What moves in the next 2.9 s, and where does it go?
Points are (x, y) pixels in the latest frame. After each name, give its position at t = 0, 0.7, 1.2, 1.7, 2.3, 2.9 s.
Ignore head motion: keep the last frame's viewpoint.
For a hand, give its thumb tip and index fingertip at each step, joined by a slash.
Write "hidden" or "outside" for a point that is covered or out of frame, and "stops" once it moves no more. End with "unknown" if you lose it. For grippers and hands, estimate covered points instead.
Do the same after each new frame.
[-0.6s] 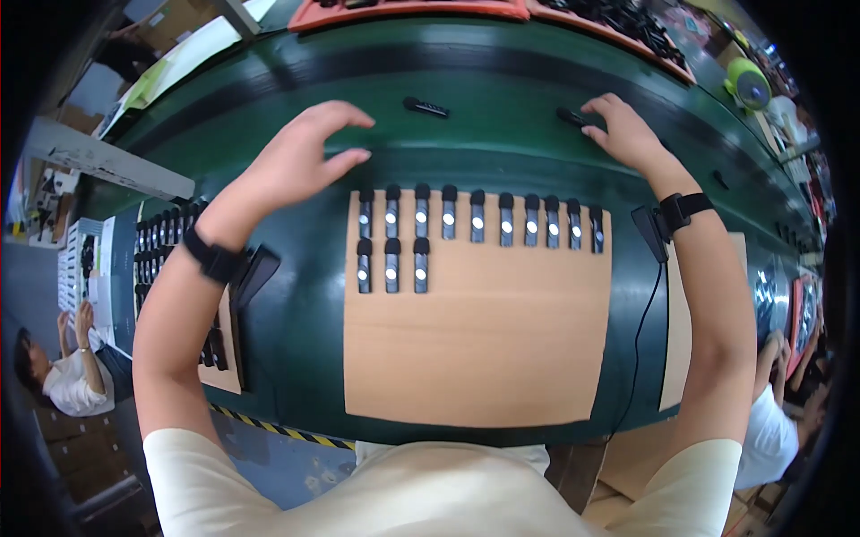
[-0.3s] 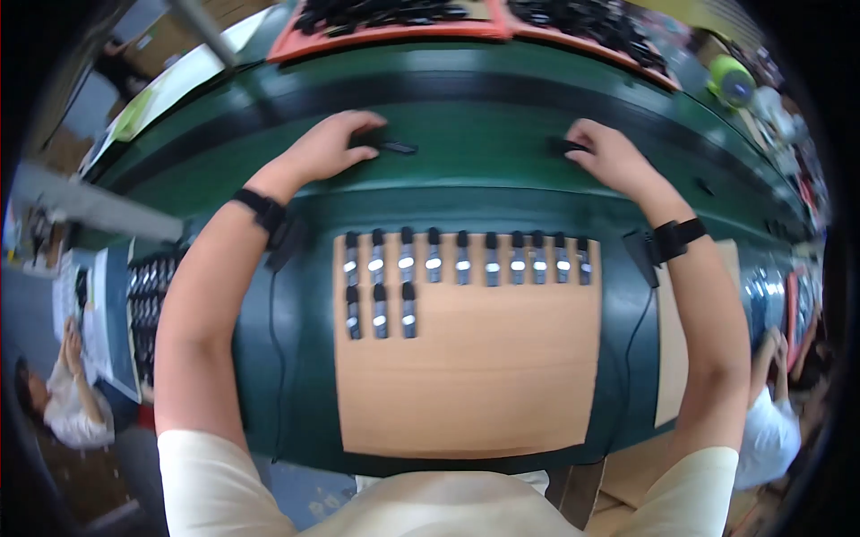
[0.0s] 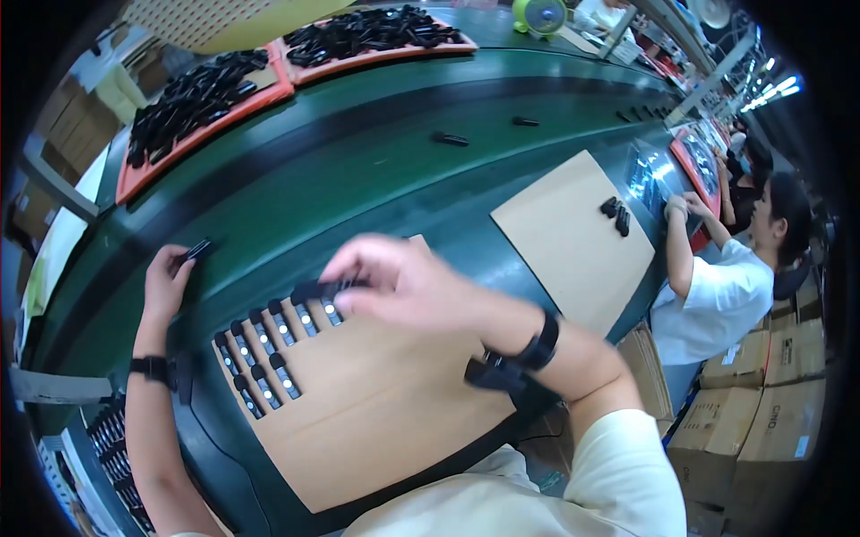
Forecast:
small black microphone: (192, 254) (262, 434) (314, 463) (313, 475) (312, 476) (339, 467)
small black microphone: (331, 289) (382, 379) (376, 435) (366, 453) (363, 455) (351, 460)
left hand: (187, 265)/(183, 257) (271, 438)/(248, 418) (321, 471)/(303, 455) (320, 485)/(303, 471) (322, 481)/(304, 469) (336, 476)/(326, 465)
right hand: (342, 306)/(325, 280) (384, 397)/(371, 378) (376, 446)/(360, 432) (367, 460)/(349, 451) (370, 462)/(351, 456) (364, 462)/(334, 454)

